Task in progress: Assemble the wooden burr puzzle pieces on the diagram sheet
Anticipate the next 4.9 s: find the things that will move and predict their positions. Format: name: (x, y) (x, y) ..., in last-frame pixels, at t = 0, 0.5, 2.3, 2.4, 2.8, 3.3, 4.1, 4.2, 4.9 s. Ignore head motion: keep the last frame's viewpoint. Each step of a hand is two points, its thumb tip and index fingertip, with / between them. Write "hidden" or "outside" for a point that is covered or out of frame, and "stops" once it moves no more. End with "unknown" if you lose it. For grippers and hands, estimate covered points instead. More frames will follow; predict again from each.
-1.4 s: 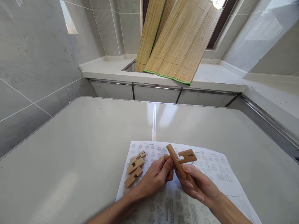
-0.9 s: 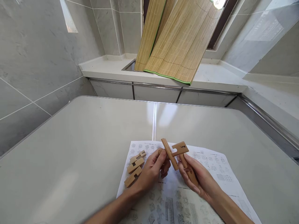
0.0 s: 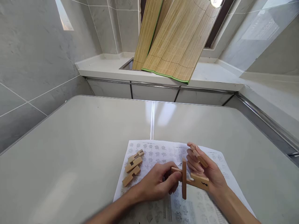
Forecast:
dark flat notched wooden piece with black numeral: (191, 179) (194, 187) (183, 178) (184, 178) (191, 152) (199, 148) (209, 143) (208, 143) (211, 143)
dark flat slotted wooden piece: (185, 180) (187, 187) (179, 175) (179, 176) (189, 150) (198, 146) (210, 142) (209, 142) (212, 142)
dark flat notched wooden piece: (199, 157) (191, 168) (176, 177) (177, 178) (185, 149) (195, 145) (207, 140) stops
left hand: (183, 173)/(178, 184) (185, 181)/(181, 190) (173, 158)/(170, 165) (173, 157)/(169, 165) (168, 151)/(169, 151) (169, 152)/(170, 154) (170, 153)/(171, 156) (171, 153)/(171, 156) (175, 158)/(174, 163)
right hand: (194, 146)/(189, 146) (189, 153)/(183, 153) unknown

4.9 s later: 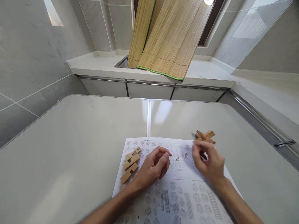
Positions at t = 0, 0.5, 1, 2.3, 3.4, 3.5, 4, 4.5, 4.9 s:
light square notched wooden bar: (134, 153) (134, 153) (135, 154) (184, 144) (164, 144) (163, 143) (161, 145) (162, 145) (161, 142)
light square notched wooden bar: (131, 162) (131, 162) (133, 162) (188, 153) (184, 147) (183, 147) (182, 146) (178, 149) (179, 147)
light square notched wooden bar: (129, 173) (129, 173) (132, 173) (193, 164) (195, 162) (198, 163) (198, 166) (190, 156) (190, 168)
left hand: (170, 153)/(170, 158) (170, 175)/(172, 175) (139, 170)/(130, 150) (184, 156)/(179, 142) (160, 142)/(163, 140) (160, 142)/(164, 140) (161, 143)/(167, 145) (161, 144)/(167, 144) (163, 145)/(167, 144)
right hand: (192, 147)/(194, 148) (171, 159)/(169, 162) (172, 158)/(170, 161) (184, 143)/(175, 146) (183, 142)/(175, 145) (183, 143)/(173, 145) (183, 141)/(171, 150) (173, 153)/(179, 156) (176, 148)/(178, 155)

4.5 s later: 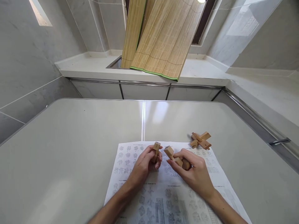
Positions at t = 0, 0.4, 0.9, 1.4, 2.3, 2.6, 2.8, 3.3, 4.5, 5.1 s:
light square notched wooden bar: (156, 152) (156, 148) (163, 161) (157, 158) (164, 168) (166, 170) (179, 156) (184, 162) (171, 173) (174, 163)
light square notched wooden bar: (173, 156) (174, 154) (175, 148) (180, 143) (184, 160) (184, 164) (186, 149) (186, 152) (186, 166) (185, 161)
light square notched wooden bar: (185, 164) (185, 178) (178, 173) (173, 164) (180, 184) (181, 189) (177, 179) (167, 155) (173, 175) (174, 171)
left hand: (155, 150)/(162, 150) (157, 152)/(162, 150) (184, 190)/(168, 169) (167, 159)/(160, 167) (175, 172)/(163, 176) (178, 179)/(168, 181) (173, 167)/(166, 173) (161, 150)/(167, 156) (170, 160)/(166, 170) (173, 163)/(171, 168)
right hand: (168, 160)/(174, 163) (170, 155)/(173, 161) (174, 150)/(170, 155) (182, 144)/(178, 152) (174, 162)/(169, 155) (173, 164)/(171, 161) (188, 146)/(183, 151) (187, 146)/(186, 158) (174, 162)/(177, 166) (174, 157)/(177, 161)

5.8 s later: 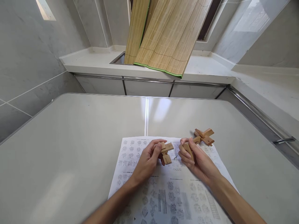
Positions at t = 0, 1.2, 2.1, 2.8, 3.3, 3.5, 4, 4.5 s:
light square notched wooden bar: (165, 148) (161, 147) (164, 151) (167, 157) (166, 160) (165, 159) (164, 158) (166, 156)
light square notched wooden bar: (188, 150) (179, 145) (175, 155) (174, 159) stops
light square notched wooden bar: (166, 156) (164, 151) (166, 156) (169, 163) (169, 164) (170, 163) (170, 159) (170, 155)
left hand: (163, 143)/(167, 144) (172, 160)/(164, 139) (173, 166)/(169, 143) (174, 173)/(174, 149) (173, 173)/(173, 152) (178, 176)/(174, 150) (177, 173)/(174, 149) (171, 167)/(174, 144)
right hand: (187, 138)/(181, 145) (180, 142)/(179, 150) (173, 158)/(173, 153) (173, 163)/(172, 162) (173, 165)/(171, 163) (179, 157)/(173, 154) (175, 153)/(175, 162) (174, 152)/(174, 161)

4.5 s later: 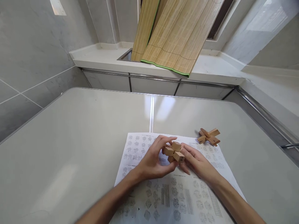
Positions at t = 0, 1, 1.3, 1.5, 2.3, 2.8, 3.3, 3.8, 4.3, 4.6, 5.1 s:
light square notched wooden bar: (170, 151) (190, 136) stops
light square notched wooden bar: (179, 156) (195, 139) stops
light square notched wooden bar: (175, 151) (195, 134) stops
left hand: (175, 161)/(180, 140) (166, 143)/(167, 142) (165, 144)/(168, 144) (165, 144)/(168, 144) (167, 144)/(169, 145) (167, 145)/(169, 145) (167, 142)/(167, 143) (166, 139)/(166, 140) (150, 113)/(148, 115) stops
right hand: (179, 148)/(178, 157) (191, 138)/(196, 141) (192, 138)/(198, 141) (191, 139)/(200, 147) (176, 156)/(184, 167) (176, 156)/(184, 166) (177, 153)/(184, 163) (177, 152)/(182, 162) (176, 152)/(184, 162) stops

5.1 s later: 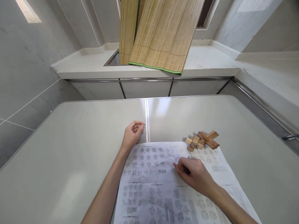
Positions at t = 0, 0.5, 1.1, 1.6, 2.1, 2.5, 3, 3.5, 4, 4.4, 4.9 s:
dark flat notched wooden piece with black numeral: (209, 140) (209, 140) (209, 140) (209, 140) (209, 140) (210, 141) (209, 142) (209, 158) (193, 180) (177, 168) (178, 169)
dark flat slotted wooden piece: (210, 138) (210, 138) (210, 138) (210, 138) (210, 138) (212, 139) (215, 139) (206, 155) (191, 184) (177, 172) (180, 173)
dark flat notched wooden piece: (204, 136) (204, 136) (204, 136) (204, 136) (204, 136) (205, 137) (206, 137) (206, 161) (186, 172) (171, 165) (177, 168)
left hand: (145, 125)/(145, 127) (146, 126)/(145, 127) (146, 126)/(146, 127) (146, 126)/(146, 127) (146, 127)/(146, 128) (145, 127)/(145, 128) (146, 126)/(145, 128) (170, 146)/(168, 138) outside/(199, 158) (193, 192)/(181, 149) (195, 195)/(181, 147)
right hand: (177, 164)/(188, 175) (178, 165)/(188, 176) (182, 164)/(196, 174) (214, 143)/(214, 161) (218, 140)/(219, 156) (214, 142)/(217, 156) (212, 143)/(217, 160) (201, 176)/(205, 181) (185, 207)/(183, 207) (182, 182)/(181, 186) (190, 166)/(186, 168)

